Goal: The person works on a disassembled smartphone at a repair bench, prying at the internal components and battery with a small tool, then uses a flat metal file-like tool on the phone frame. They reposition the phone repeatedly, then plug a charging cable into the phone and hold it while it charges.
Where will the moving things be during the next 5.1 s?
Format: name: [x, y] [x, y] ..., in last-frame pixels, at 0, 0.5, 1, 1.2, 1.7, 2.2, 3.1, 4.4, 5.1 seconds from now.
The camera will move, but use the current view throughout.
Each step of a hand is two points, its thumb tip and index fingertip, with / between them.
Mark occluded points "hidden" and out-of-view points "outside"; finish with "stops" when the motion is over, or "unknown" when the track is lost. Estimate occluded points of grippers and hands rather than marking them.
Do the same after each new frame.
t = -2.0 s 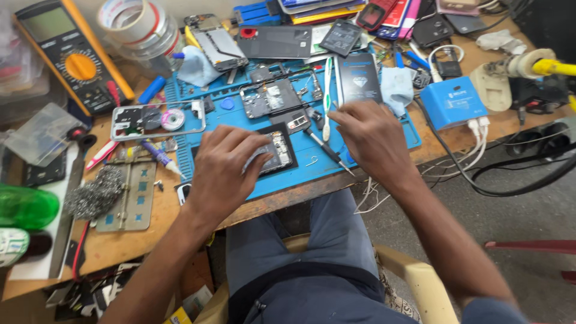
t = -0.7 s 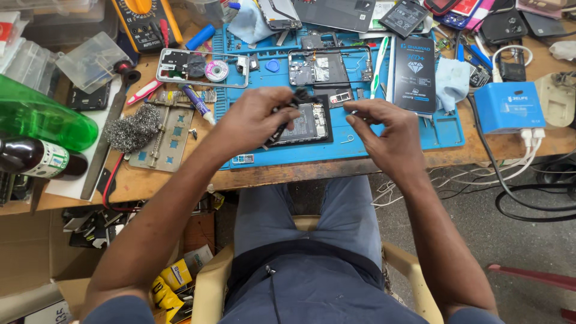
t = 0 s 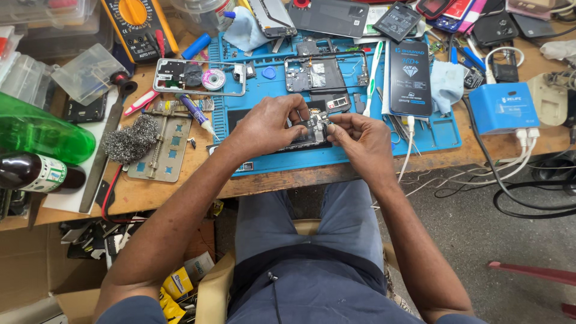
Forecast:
opened smartphone with exposed battery: [290, 131] [290, 131] [290, 131] [290, 131] [290, 131] [290, 131] [295, 130] [313, 184] [312, 186]
left hand: [305, 132]/[304, 118] [301, 127]/[300, 115] [296, 122]/[296, 110] [296, 124]/[304, 107] [306, 138]/[314, 118] [309, 140]/[315, 116] [306, 155]/[292, 103] [303, 162]/[311, 158] [302, 159]/[310, 161]
right hand: [330, 128]/[330, 119] [322, 126]/[324, 117] [317, 130]/[319, 118] [323, 129]/[323, 115] [333, 129]/[329, 116] [339, 129]/[335, 114] [326, 117]/[325, 101] [326, 155]/[309, 141] [327, 153]/[312, 141]

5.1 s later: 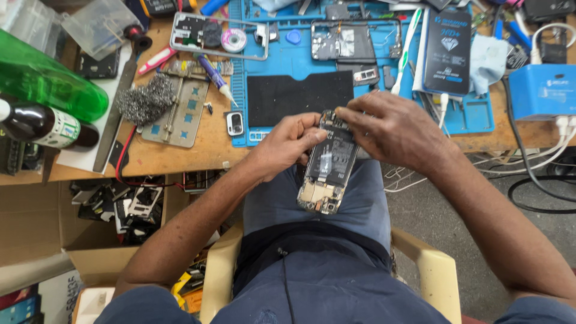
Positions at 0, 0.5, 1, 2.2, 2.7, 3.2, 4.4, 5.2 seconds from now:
opened smartphone with exposed battery: [328, 163] [329, 155] [330, 156] [325, 154] [322, 163] [324, 165] [323, 113] [332, 145]
left hand: [327, 131]/[335, 134] [324, 127]/[333, 123] [324, 129]/[333, 119] [319, 134]/[329, 121] [322, 128]/[324, 135] [326, 136]/[328, 136] [303, 111]/[288, 98] [323, 174]/[321, 142]
right hand: [354, 127]/[340, 112] [335, 143]/[330, 135] [340, 132]/[343, 126] [340, 133]/[330, 127] [348, 122]/[343, 106] [334, 123]/[332, 120] [339, 145]/[362, 96] [348, 129]/[356, 77]

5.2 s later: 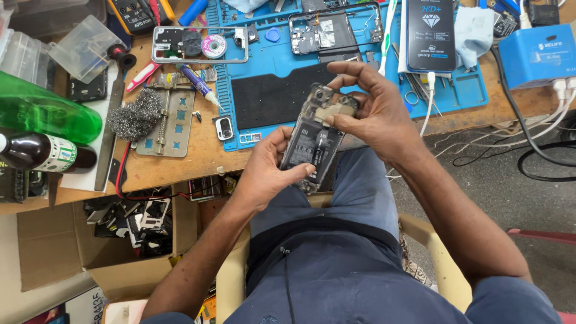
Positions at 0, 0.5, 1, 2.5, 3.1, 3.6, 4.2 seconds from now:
opened smartphone with exposed battery: [318, 138] [311, 135] [312, 138] [316, 142] [319, 144] [318, 143] [283, 111]
left hand: [312, 168]/[308, 136] [320, 160]/[304, 130] [324, 146]/[307, 125] [327, 150]/[308, 124] [327, 150]/[308, 126] [326, 148]/[308, 121] [294, 120]/[267, 91]
right hand: [331, 121]/[333, 67] [335, 141]/[346, 83] [321, 130]/[341, 85] [324, 125]/[341, 85] [325, 125]/[341, 86] [326, 124]/[343, 83] [338, 145]/[341, 108]

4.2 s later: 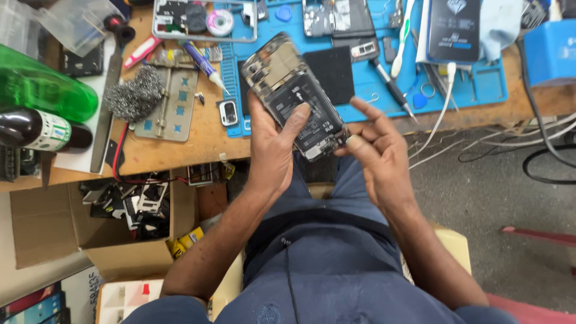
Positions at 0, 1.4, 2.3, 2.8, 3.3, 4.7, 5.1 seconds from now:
opened smartphone with exposed battery: [294, 97] [323, 166] [328, 167] [326, 167] [325, 169] [296, 83] [295, 83]
left hand: [306, 108]/[278, 74] [329, 142]/[333, 137] [334, 138]/[333, 140] [329, 133]/[328, 139] [331, 132]/[324, 145] [322, 69]/[308, 57] [315, 73]/[324, 59]
right hand: [351, 137]/[356, 98] [354, 134]/[340, 114] [355, 137]/[344, 116] [346, 129]/[342, 114] [345, 131]/[339, 118] [395, 114]/[396, 100] [400, 108]/[403, 93]

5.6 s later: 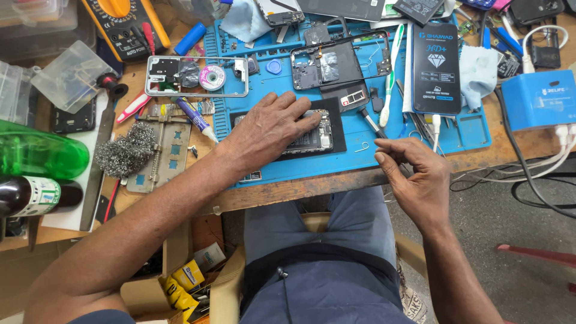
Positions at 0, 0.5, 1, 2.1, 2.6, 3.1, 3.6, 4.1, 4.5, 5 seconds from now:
left hand: [296, 128]/[315, 114] [303, 159]/[314, 111] [300, 160]/[306, 104] [298, 159]/[308, 101] [302, 154]/[309, 105] [301, 161]/[311, 106] [303, 159]/[309, 104] [304, 166]/[308, 114] [296, 126]/[303, 86] [289, 86]/[288, 71]
right hand: [377, 155]/[378, 139] [332, 122]/[331, 104] [325, 116]/[325, 109] [322, 120]/[322, 111] [321, 123]/[320, 112] [329, 125]/[325, 113] [366, 116]/[362, 98] [418, 139]/[418, 125] [436, 147]/[440, 132] [427, 132]/[429, 116]

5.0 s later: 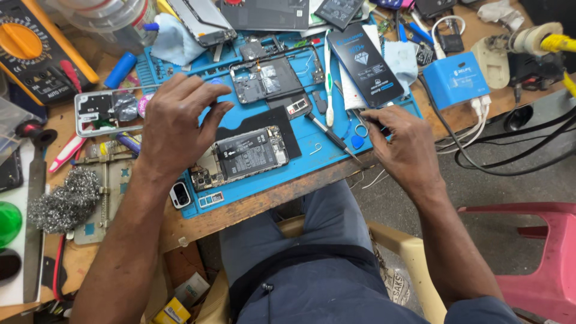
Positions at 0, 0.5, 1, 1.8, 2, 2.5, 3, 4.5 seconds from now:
long flat metal tweezers: [364, 123] [365, 122] [443, 138] [326, 103] [323, 102] [319, 104] [319, 105] [315, 103]
left hand: [230, 105]/[225, 91] [221, 106]/[215, 91] [254, 158]/[259, 125] [255, 168]/[264, 132] [253, 168]/[264, 131] [255, 166]/[263, 131] [255, 168]/[255, 127] [253, 167]/[257, 137]
right hand: [367, 126]/[365, 112] [369, 135]/[371, 120] [429, 157]/[434, 122] [294, 117]/[302, 108] [292, 116]/[298, 107] [289, 119]/[296, 110] [289, 119]/[296, 111] [282, 115]/[290, 110]

